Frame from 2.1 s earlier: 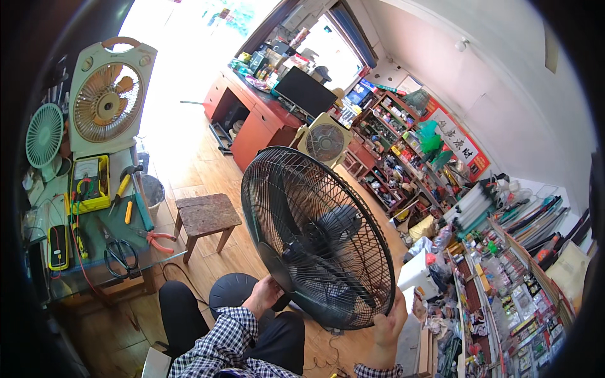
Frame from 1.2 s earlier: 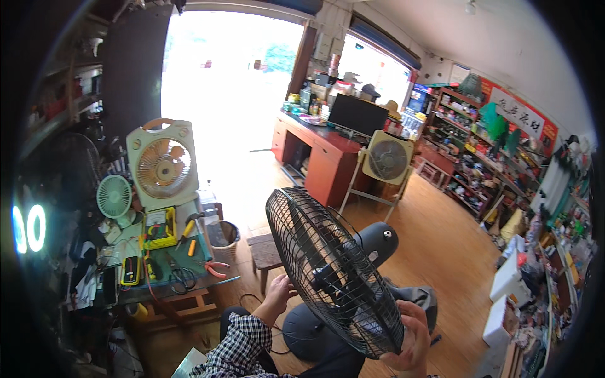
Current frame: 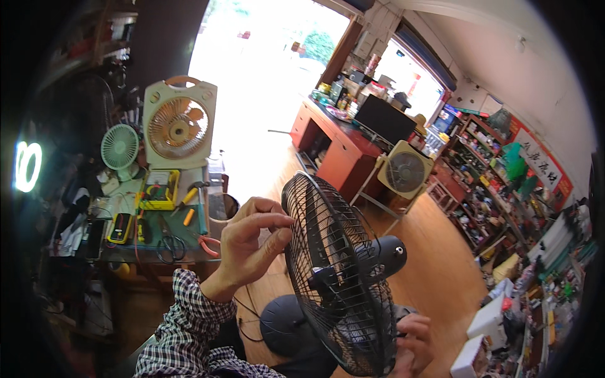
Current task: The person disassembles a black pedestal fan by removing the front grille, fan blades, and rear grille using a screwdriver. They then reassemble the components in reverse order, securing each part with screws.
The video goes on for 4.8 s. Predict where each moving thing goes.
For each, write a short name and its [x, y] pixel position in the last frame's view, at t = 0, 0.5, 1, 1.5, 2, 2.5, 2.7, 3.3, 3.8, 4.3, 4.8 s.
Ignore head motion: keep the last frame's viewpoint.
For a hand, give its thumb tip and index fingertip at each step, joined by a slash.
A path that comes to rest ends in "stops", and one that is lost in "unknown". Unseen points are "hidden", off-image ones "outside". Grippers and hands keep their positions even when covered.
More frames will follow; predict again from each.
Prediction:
black pedestal fan: [338, 282] [319, 264] [313, 254] [303, 246] [292, 258] [323, 273] [339, 274] [344, 275] [338, 279] stops
yellow-handled screwdriver: [189, 215] [189, 215] [189, 215] [189, 215] [189, 215] [189, 215] [189, 215] [196, 213] [226, 208] [311, 306] [391, 317]
left hand: [292, 234]/[292, 220] [321, 282]/[320, 268] [328, 284]/[328, 271] [329, 285]/[329, 270] [326, 282]/[326, 266] [252, 258]/[251, 250] [224, 254]/[222, 249] [198, 220]/[194, 218] [232, 216]/[231, 206] [304, 306]/[311, 279] [340, 320]/[350, 292]
right hand: [395, 362]/[398, 333] [436, 254]/[429, 234] [391, 228]/[384, 218] [391, 223]/[384, 218] [393, 222]/[393, 215] [439, 213]/[431, 206] [448, 226]/[442, 219] [439, 266]/[436, 262] [434, 282]/[437, 277] [349, 359]/[369, 328] [394, 317]/[408, 293]

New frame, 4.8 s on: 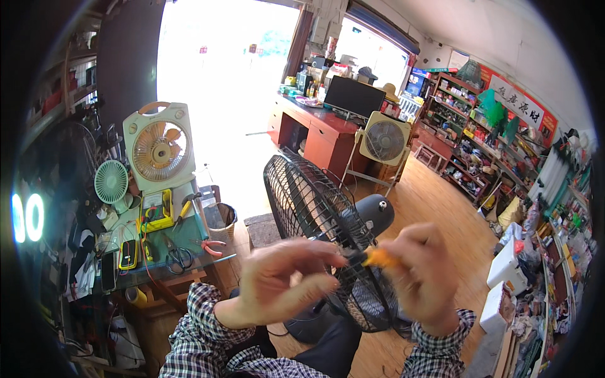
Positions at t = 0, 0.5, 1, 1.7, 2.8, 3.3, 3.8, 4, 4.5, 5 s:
black pedestal fan: [326, 241] [316, 231] [309, 237] [307, 244] [307, 247] [305, 247] [309, 241] stops
yellow-handled screwdriver: [369, 258] [356, 164] [341, 172] [330, 187] [331, 189] [325, 169] [329, 185] [326, 170] [328, 182] [328, 178]
left hand: [326, 274]/[328, 246] [287, 210]/[286, 189] [284, 228]/[282, 213] [275, 237]/[274, 228] [278, 235]/[275, 229] [284, 237]/[278, 230] [291, 229]/[286, 224] [291, 228]/[286, 223] [293, 225]/[286, 221] [292, 223]/[287, 218]
right hand: [378, 263]/[383, 235] [374, 172]/[363, 167] [346, 198]/[339, 193] [335, 209]/[327, 209] [335, 213]/[329, 209] [324, 189]/[326, 197] [335, 189]/[336, 207] [337, 178]/[333, 187] stops

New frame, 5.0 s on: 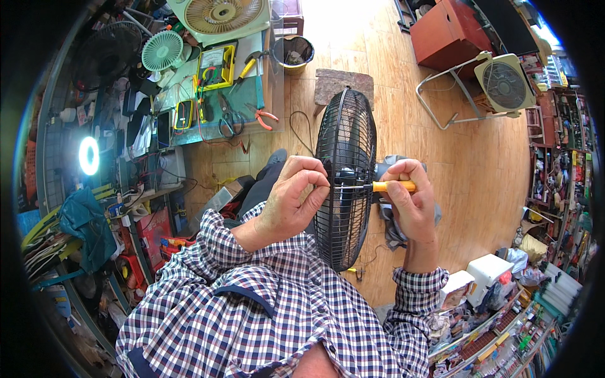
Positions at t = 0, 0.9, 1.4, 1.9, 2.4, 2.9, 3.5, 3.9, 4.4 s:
right hand: [394, 179]/[388, 173] [392, 177]/[389, 173] [396, 173]/[391, 174] [398, 174]/[391, 172] [401, 173]/[391, 174] [401, 170]/[389, 173] [403, 169]/[388, 173] [396, 177]/[389, 176] [396, 176]/[386, 173]

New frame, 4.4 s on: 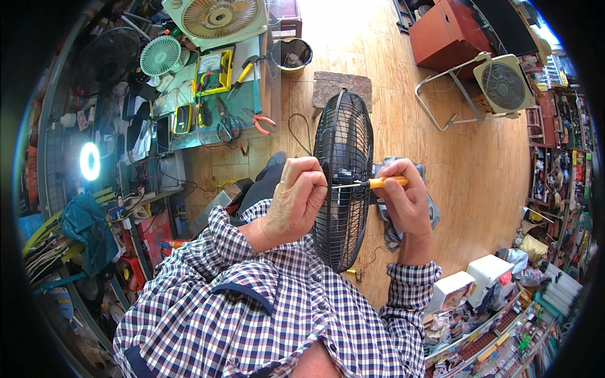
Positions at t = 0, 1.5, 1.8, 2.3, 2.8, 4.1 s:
yellow-handled screwdriver: [372, 183] [372, 183] [372, 183] [375, 179] [382, 181] [359, 197]
left hand: [325, 188]/[324, 181] [326, 189]/[327, 181] [326, 188]/[326, 181] [326, 188]/[323, 183] [318, 176]/[312, 173] [319, 175]/[315, 167]
right hand: [391, 176]/[381, 173] [391, 176]/[387, 174] [392, 175]/[387, 173] [387, 171]/[389, 164] [400, 172]/[396, 171] [354, 201]/[350, 189]

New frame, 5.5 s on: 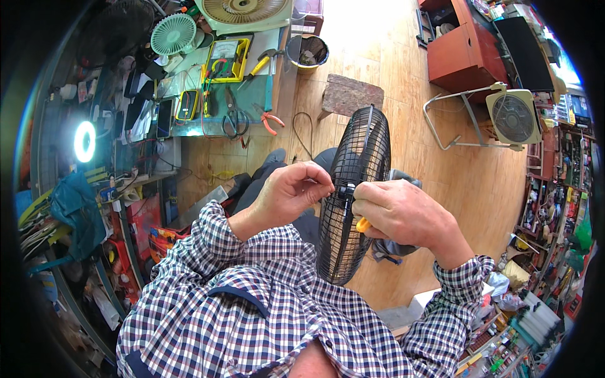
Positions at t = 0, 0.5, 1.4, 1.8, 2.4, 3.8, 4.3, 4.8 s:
yellow-handled screwdriver: [363, 224] [368, 231] [374, 212] [366, 213] [368, 236] [385, 215] [381, 215] [397, 221]
small metal screw: [351, 187] [354, 189] [357, 201] [349, 202] hidden hidden hidden hidden
left hand: [325, 190]/[327, 184] [328, 197]/[330, 191] [345, 212]/[353, 203] [338, 195]/[345, 190] [254, 102]/[253, 100] [330, 208]/[335, 182] [328, 218]/[335, 196] [335, 231]/[345, 212]
right hand: [365, 227]/[368, 214] [370, 245]/[366, 218] [364, 221]/[368, 201] [351, 212]/[355, 197] [348, 223]/[355, 215] [375, 214]/[381, 207] [374, 206]/[374, 209] [386, 208]/[387, 216]

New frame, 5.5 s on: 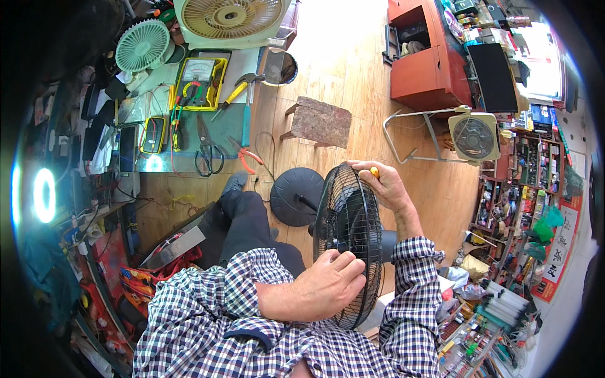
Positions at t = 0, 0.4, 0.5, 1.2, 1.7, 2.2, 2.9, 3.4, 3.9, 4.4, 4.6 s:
black pedestal fan: [346, 241] [350, 242] [351, 242] [344, 252] [335, 251] [335, 251] [332, 254] [331, 256] [331, 254] [341, 251] [344, 249]
yellow-handled screwdriver: [374, 172] [375, 172] [375, 170] [362, 304] [299, 312] [307, 309] [309, 315] [308, 321] [311, 321] [331, 321] [342, 308]
left hand: [347, 293]/[356, 280] [349, 297]/[358, 283] [349, 298]/[357, 284] [302, 244]/[318, 237] [299, 219]/[305, 209] [297, 204]/[302, 195] [287, 220]/[287, 205] [289, 236]/[288, 222] [286, 239]/[286, 225] [283, 252]/[299, 240] [293, 257]/[308, 245]
right hand: [359, 172]/[354, 167] [358, 167]/[355, 170] [357, 167]/[355, 169] [362, 292]/[356, 290] [304, 301]/[308, 296] [307, 300]/[312, 297] [307, 306]/[307, 305] [306, 311]/[302, 314] [304, 315]/[304, 319] [314, 318]/[333, 311] [327, 306]/[345, 298]

